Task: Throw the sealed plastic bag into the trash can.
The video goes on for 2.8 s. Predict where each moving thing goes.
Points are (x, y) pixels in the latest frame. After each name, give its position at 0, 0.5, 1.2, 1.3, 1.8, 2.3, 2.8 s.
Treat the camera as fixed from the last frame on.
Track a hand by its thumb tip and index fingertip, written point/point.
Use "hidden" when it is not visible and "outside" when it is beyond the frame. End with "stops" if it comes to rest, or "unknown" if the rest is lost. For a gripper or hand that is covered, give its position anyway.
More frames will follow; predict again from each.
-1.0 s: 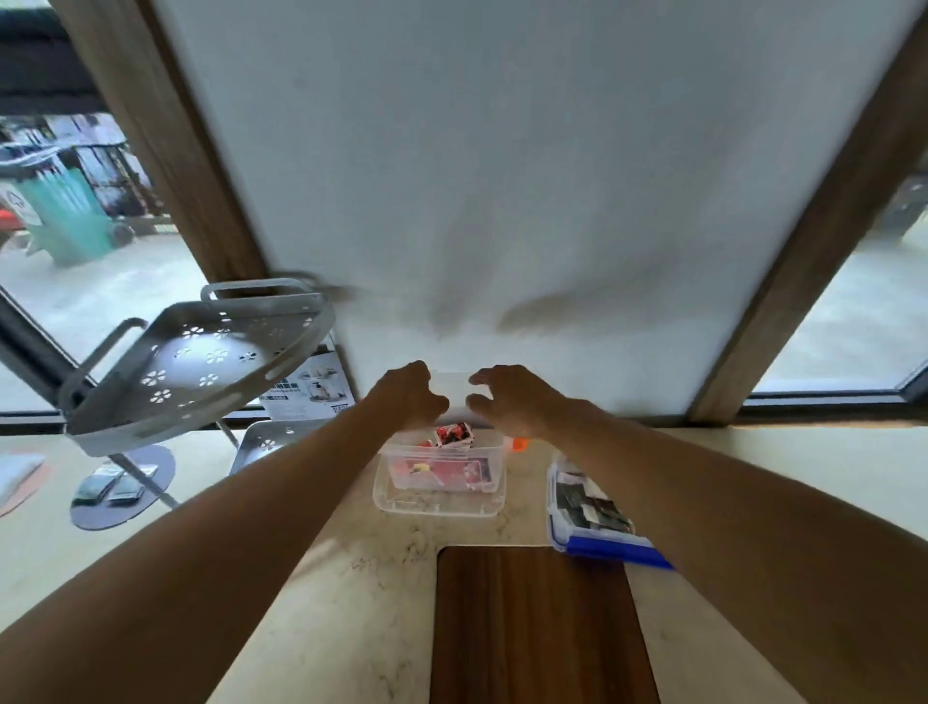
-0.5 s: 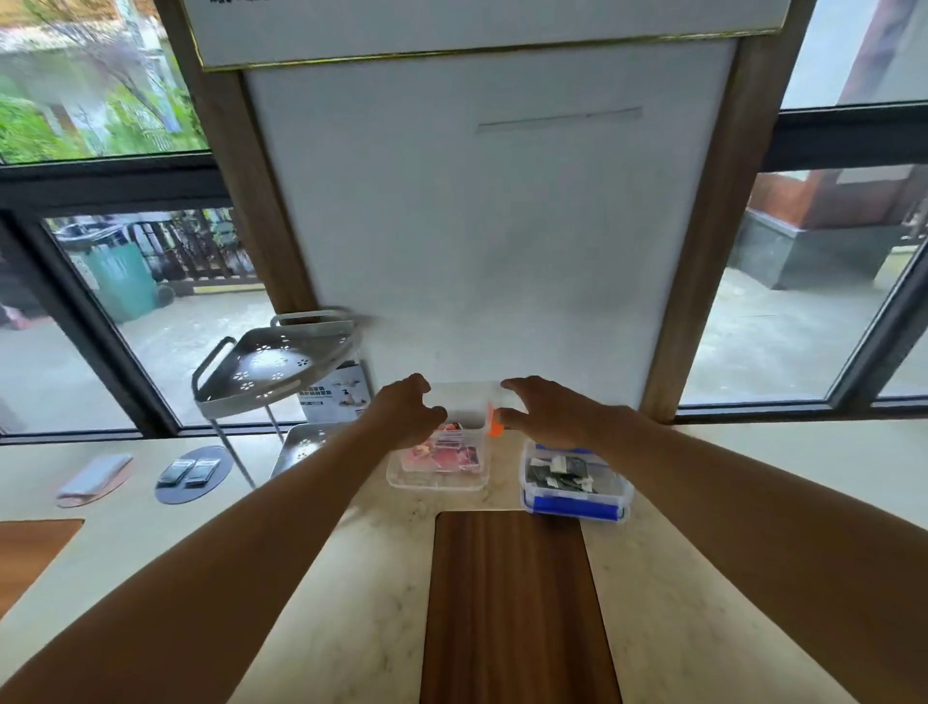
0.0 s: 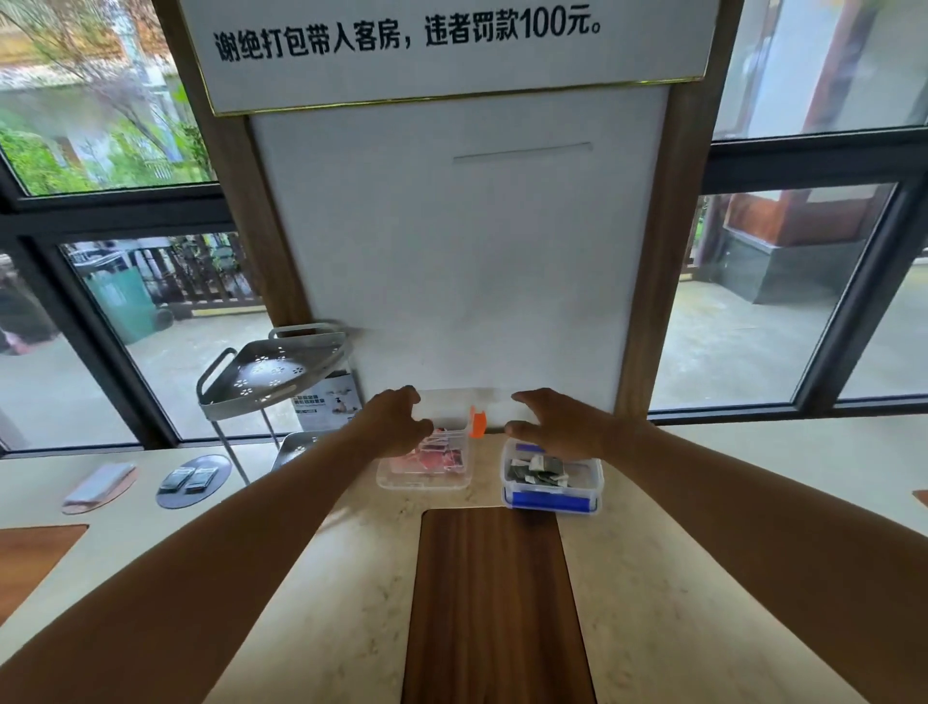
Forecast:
left hand: (430, 417)/(415, 393) (492, 423)/(479, 402) outside outside outside outside outside
right hand: (504, 425)/(513, 392) (538, 430)/(546, 401) outside outside outside outside outside

